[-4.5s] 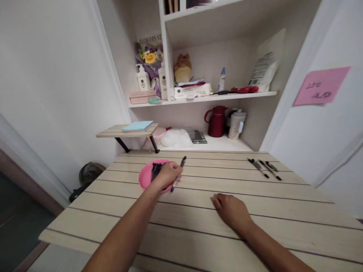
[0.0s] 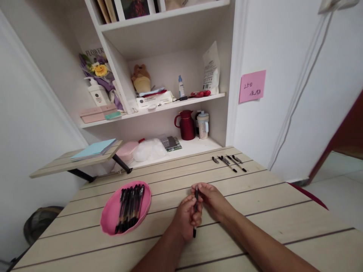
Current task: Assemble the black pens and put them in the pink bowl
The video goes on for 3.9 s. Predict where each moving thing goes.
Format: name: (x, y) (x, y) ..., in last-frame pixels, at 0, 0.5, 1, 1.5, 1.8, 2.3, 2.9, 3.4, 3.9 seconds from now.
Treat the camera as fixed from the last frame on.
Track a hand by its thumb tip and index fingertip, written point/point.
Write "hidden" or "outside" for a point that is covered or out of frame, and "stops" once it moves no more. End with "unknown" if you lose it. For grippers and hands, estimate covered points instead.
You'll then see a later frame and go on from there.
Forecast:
black pen (barrel with refill): (196, 213) (196, 213) (196, 214) (197, 214) (197, 213) (195, 208) (192, 199) (215, 167) (218, 164)
small silver pen tip cone: (197, 187) (199, 183) (223, 171) hidden hidden hidden hidden hidden hidden
left hand: (197, 199)/(200, 201) (197, 200)/(200, 202) (199, 201)/(201, 203) (199, 200)/(202, 203) (199, 200)/(203, 203) (194, 196)/(196, 196) (187, 192)/(187, 187) (189, 193)/(190, 189) (190, 194)/(191, 189)
right hand: (198, 185)/(195, 189) (202, 183)/(197, 182) (223, 173)/(222, 173) (223, 166)/(221, 166) (222, 165)/(220, 165) (218, 171)/(217, 174) (203, 210)/(206, 216) (222, 172)/(223, 176) (221, 170)/(223, 172)

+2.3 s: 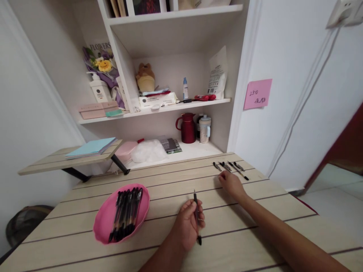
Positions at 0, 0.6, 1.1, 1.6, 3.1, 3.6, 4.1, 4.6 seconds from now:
black pen (barrel with refill): (197, 218) (195, 207) (217, 173) (220, 171) (221, 171) stops
left hand: (197, 203)/(199, 204) (189, 199)/(188, 194) (191, 200)/(192, 195) stops
right hand: (220, 178)/(219, 181) (204, 220)/(208, 226) (224, 179)/(224, 183) (223, 177)/(225, 179) (225, 177)/(227, 178) (226, 177)/(227, 178) (227, 178)/(228, 177) (197, 222)/(198, 226)

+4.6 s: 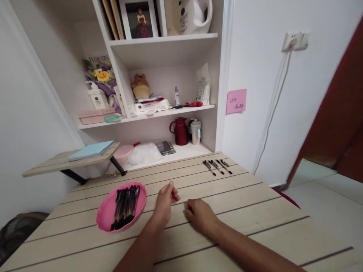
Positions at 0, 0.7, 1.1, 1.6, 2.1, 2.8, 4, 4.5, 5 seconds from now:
black pen (barrel with refill): hidden hidden (130, 197) (186, 213) (186, 219) (185, 217) stops
clear and black pen cap: hidden hidden (132, 185) (187, 193) (192, 186) (202, 167) stops
left hand: (174, 183)/(176, 191) (121, 207)/(123, 206) (130, 198)/(130, 204) (189, 202)/(188, 208) (189, 208)/(192, 207) (188, 206)/(192, 206) (186, 201)/(190, 206) stops
right hand: (188, 210)/(189, 214) (182, 218)/(187, 222) (181, 217)/(186, 223) (185, 190)/(182, 197) (193, 181)/(189, 183) (202, 172)/(203, 172) (190, 185)/(188, 196) (188, 190)/(184, 197) (186, 193)/(187, 200)

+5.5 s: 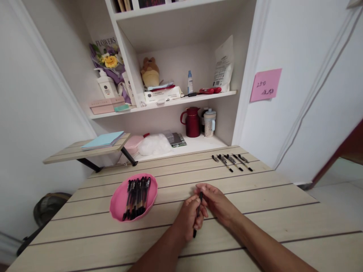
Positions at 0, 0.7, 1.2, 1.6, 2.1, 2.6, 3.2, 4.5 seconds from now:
black pen (barrel with refill): (197, 215) (198, 214) (198, 214) (197, 213) (197, 213) (197, 213) (197, 209) (217, 164)
small silver pen tip cone: (201, 190) (215, 179) hidden hidden hidden hidden hidden hidden
left hand: (201, 198)/(204, 204) (202, 200)/(205, 205) (202, 200)/(206, 205) (201, 200)/(206, 206) (201, 200)/(207, 206) (202, 200)/(207, 206) (196, 195)/(201, 198) (189, 189)/(196, 189)
right hand: (202, 190)/(199, 192) (216, 182)/(214, 181) (221, 166)/(224, 166) (222, 164)/(221, 163) (221, 163)/(221, 163) (221, 163)/(222, 162) (218, 174)/(222, 181) (221, 168)/(222, 169)

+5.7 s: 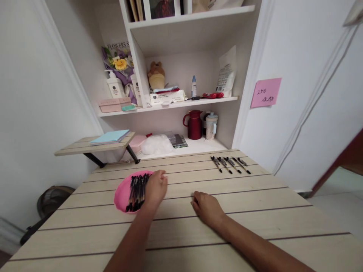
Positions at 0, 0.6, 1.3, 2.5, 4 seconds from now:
clear and black pen cap: hidden hidden (205, 189) hidden (206, 157)
left hand: (166, 178)/(167, 174) (138, 190)/(134, 189) (206, 201)/(204, 200) (202, 201)/(206, 198) (203, 200)/(207, 200)
right hand: (194, 203)/(195, 204) (194, 202)/(194, 202) (201, 185)/(193, 190) unknown

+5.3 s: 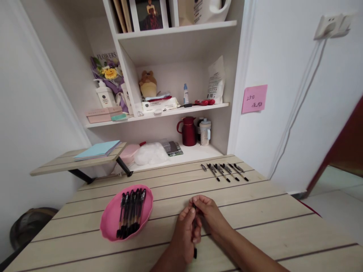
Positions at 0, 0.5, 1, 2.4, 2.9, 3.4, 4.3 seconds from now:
black pen (barrel with refill): (195, 230) (195, 231) (194, 231) (196, 232) (195, 230) (190, 223) (191, 224)
small silver pen tip cone: (194, 203) (194, 203) (194, 203) (207, 179) (180, 175) (190, 173) (208, 170)
left hand: (195, 208)/(197, 214) (195, 208)/(199, 211) (194, 207)/(197, 213) (197, 211)/(201, 214) (193, 209)/(198, 213) (187, 205)/(192, 207) (188, 205)/(193, 207)
right hand: (193, 197)/(193, 206) (194, 199)/(192, 204) (194, 200)/(193, 204) (212, 180)/(209, 179) (186, 175)/(180, 171) (185, 182)/(185, 184) (212, 174)/(210, 172)

